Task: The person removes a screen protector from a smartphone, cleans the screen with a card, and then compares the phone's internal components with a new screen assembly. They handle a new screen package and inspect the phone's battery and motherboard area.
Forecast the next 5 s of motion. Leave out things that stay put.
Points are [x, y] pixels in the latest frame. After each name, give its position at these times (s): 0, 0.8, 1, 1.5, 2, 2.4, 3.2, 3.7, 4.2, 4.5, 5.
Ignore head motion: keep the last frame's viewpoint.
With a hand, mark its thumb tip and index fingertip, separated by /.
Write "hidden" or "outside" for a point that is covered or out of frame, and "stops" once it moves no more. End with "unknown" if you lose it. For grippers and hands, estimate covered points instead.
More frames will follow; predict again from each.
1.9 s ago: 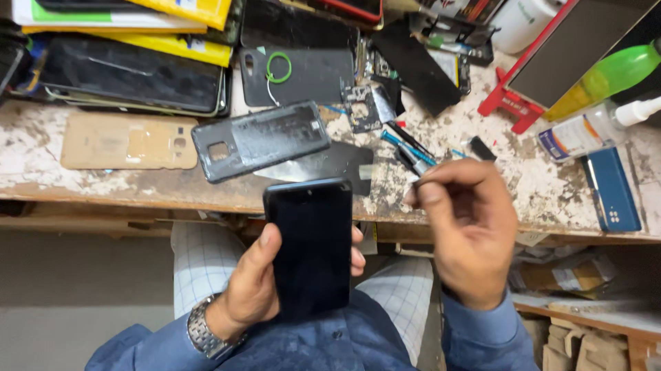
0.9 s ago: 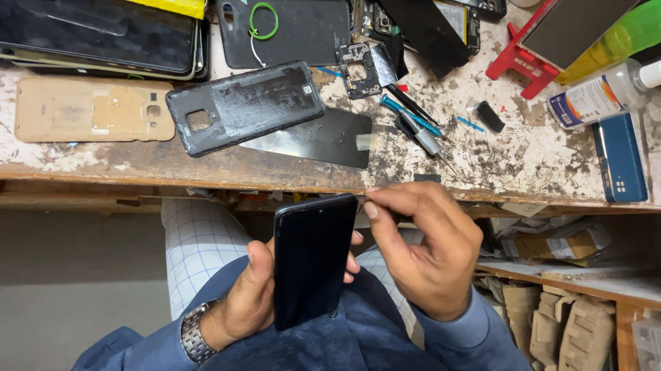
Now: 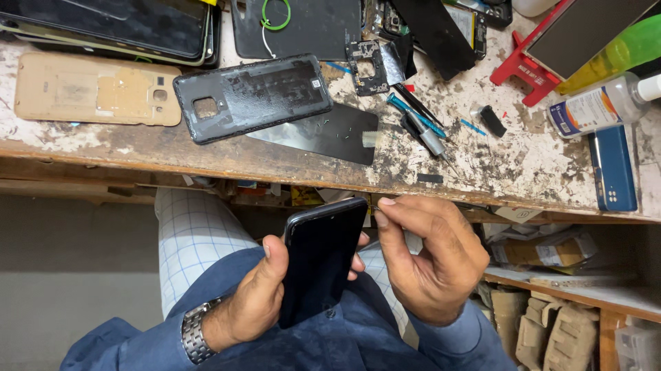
black smartphone: [319, 260] [321, 267] [320, 269] [313, 272] [313, 273] [299, 266] [282, 271] [275, 270] [262, 278] [259, 282] [259, 286]
thin metal pry tool: [375, 205] [378, 215] [378, 221] [364, 224] [353, 227] [354, 224] [311, 242] [327, 263] [337, 278] [330, 280] [330, 284]
left hand: [270, 236]/[351, 228] [271, 237]/[355, 233] [284, 232]/[346, 223] [295, 237]/[322, 228] [307, 232]/[327, 223] [276, 220]/[300, 217] [238, 234]/[263, 224] [240, 239]/[269, 229] [236, 243]/[263, 229] [231, 243]/[261, 229] [233, 250]/[265, 231]
right hand: [380, 209]/[392, 204] [390, 213]/[392, 205] [388, 218]/[389, 210] [374, 219]/[375, 211] [362, 223]/[362, 215] [362, 229]/[360, 212] [320, 246]/[321, 228] [321, 259]/[308, 236] [327, 252]/[310, 236] [321, 254]/[304, 236] [321, 256]/[304, 238]

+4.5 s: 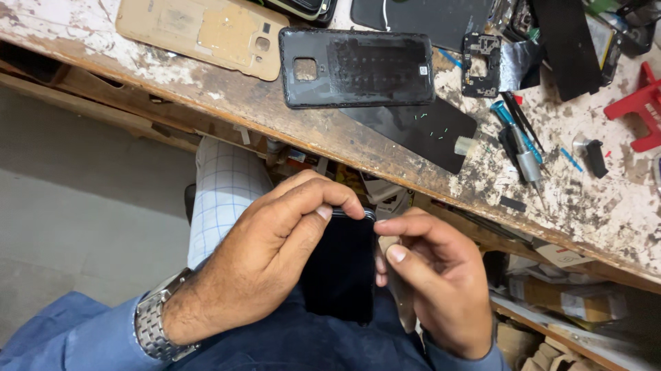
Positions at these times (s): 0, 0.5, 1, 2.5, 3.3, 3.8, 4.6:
black smartphone: [340, 265] [339, 269] [343, 278] [375, 269] [358, 258] [362, 262] [345, 257]
thin metal pry tool: [398, 280] [396, 285] [396, 275] [438, 249] [409, 267] [408, 265] [392, 285]
left hand: [320, 215]/[352, 210] [319, 223]/[356, 213] [328, 234]/[362, 221] [365, 240]/[404, 218] [339, 208]/[375, 199] [363, 217]/[373, 201] [339, 206]/[347, 201]
right hand: [393, 251]/[379, 227] [392, 253]/[379, 229] [397, 250]/[401, 221] [445, 258]/[446, 244] [390, 274]/[389, 220] [402, 269]/[381, 215] [375, 299]/[362, 248]

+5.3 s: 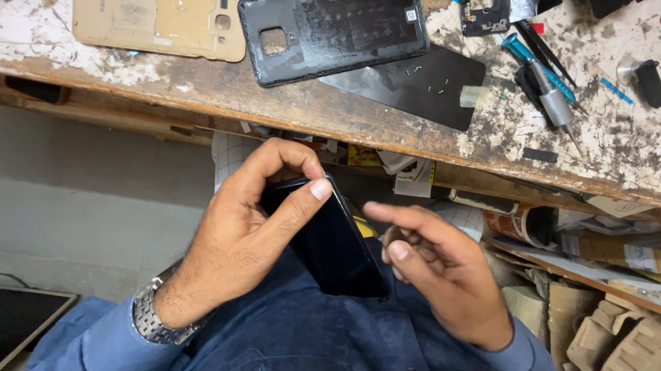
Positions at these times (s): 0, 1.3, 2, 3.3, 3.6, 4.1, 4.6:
thin metal pry tool: [393, 239] [376, 234] [367, 238] [367, 238] [368, 237] [369, 245] [370, 239]
left hand: [323, 191]/[316, 181] [321, 197]/[323, 179] [323, 206]/[323, 185] [314, 212]/[316, 197] [310, 210]/[317, 198] [312, 213]/[319, 204] [329, 227]/[332, 212]
right hand: [392, 251]/[374, 209] [373, 244]/[388, 239] [364, 243]/[378, 248] [363, 242]/[380, 247] [369, 247]/[383, 249] [368, 247]/[382, 244] [376, 254]/[381, 247]

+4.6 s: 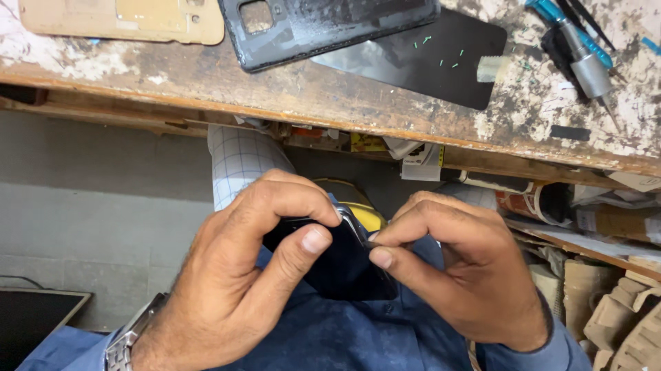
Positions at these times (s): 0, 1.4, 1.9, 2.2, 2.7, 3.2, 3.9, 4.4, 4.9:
black smartphone: [336, 258] [350, 246] [345, 247] [319, 224] [340, 228] [383, 177] [427, 12] outside outside
thin metal pry tool: [370, 241] [438, 263] [400, 231] outside outside outside stops
black printed plastic card: hidden outside outside outside outside outside [650, 94] outside [658, 84]
left hand: [321, 237]/[323, 218] [376, 254]/[375, 199] [354, 245]/[341, 202] [352, 217]/[320, 189] [368, 191]/[339, 170] [432, 67]/[369, 8] unknown
right hand: [377, 257]/[383, 249] [403, 234]/[402, 218] [382, 241]/[388, 229] [534, 152]/[537, 149] [638, 18]/outside outside outside outside outside

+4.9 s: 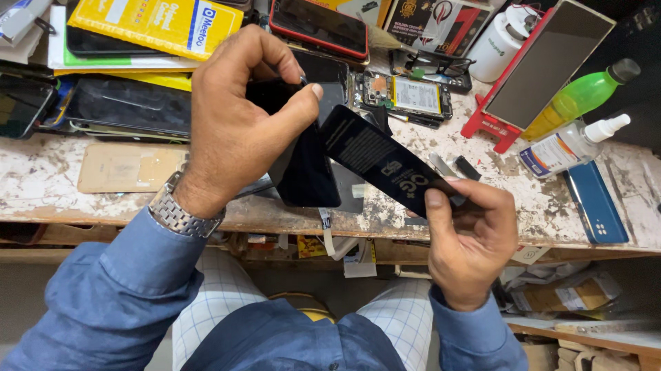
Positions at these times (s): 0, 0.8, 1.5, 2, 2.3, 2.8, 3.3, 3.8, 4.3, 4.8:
black smartphone: [302, 149] [306, 138] [309, 124] [293, 127] [298, 151] [328, 155] [334, 155] [325, 159] [299, 150] [312, 150]
black printed plastic card: [388, 165] [370, 186] [369, 186] [432, 196] [426, 186] [428, 188] [441, 189] [422, 170] [398, 160] [381, 146]
left hand: [312, 89]/[280, 87] [322, 78]/[294, 67] [310, 50]/[308, 48] [282, 37]/[251, 40] [326, 120]/[300, 107] [359, 153]/[341, 98] [361, 158]/[335, 91] [358, 163]/[323, 94] [360, 173]/[254, 63] [348, 176]/[278, 89]
right hand: [435, 193]/[457, 185] [380, 201]/[386, 184] [364, 204]/[363, 186] [408, 209]/[416, 187] [435, 202]/[435, 187] [445, 195]/[452, 177] [475, 192]/[467, 159] [455, 165]/[442, 137] [438, 154]/[425, 127] [420, 146]/[410, 107]

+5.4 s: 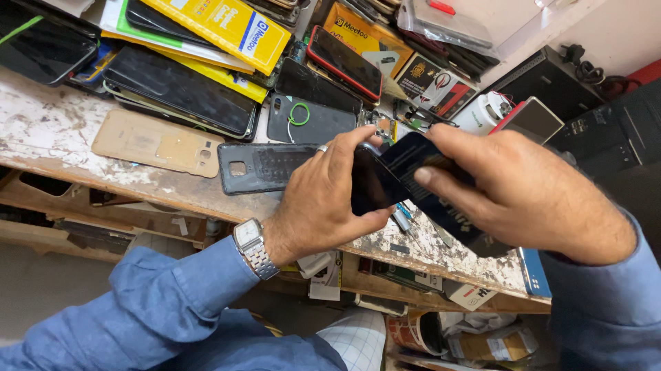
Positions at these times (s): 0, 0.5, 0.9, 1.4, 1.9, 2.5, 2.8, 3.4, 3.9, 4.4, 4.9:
black smartphone: [373, 180] [387, 190] [400, 189] [424, 112] [359, 156] [342, 125] [343, 120] [351, 123] [357, 135] [369, 150] [355, 140]
black printed plastic card: [444, 196] [448, 207] [459, 196] [476, 204] [387, 231] [410, 237] [416, 237] [415, 222] [414, 206] [417, 164] [411, 152]
left hand: [388, 210]/[370, 124] [385, 221]/[385, 134] [381, 217]/[407, 121] [403, 159]/[395, 17] [359, 111]/[316, 82] [366, 103]/[305, 56] [373, 102]/[311, 57] [381, 105]/[321, 58] [384, 112]/[336, 57] [396, 127]/[359, 72] [383, 149]/[337, 66]
right hand: [419, 182]/[429, 160] [421, 178]/[441, 163] [420, 176]/[430, 151] [482, 141]/[509, 142] [391, 202]/[407, 207] [414, 201]/[417, 189] [414, 191]/[415, 179] [404, 168]/[409, 163] [397, 155]/[407, 156] [403, 102]/[411, 110] [384, 88]/[393, 90]

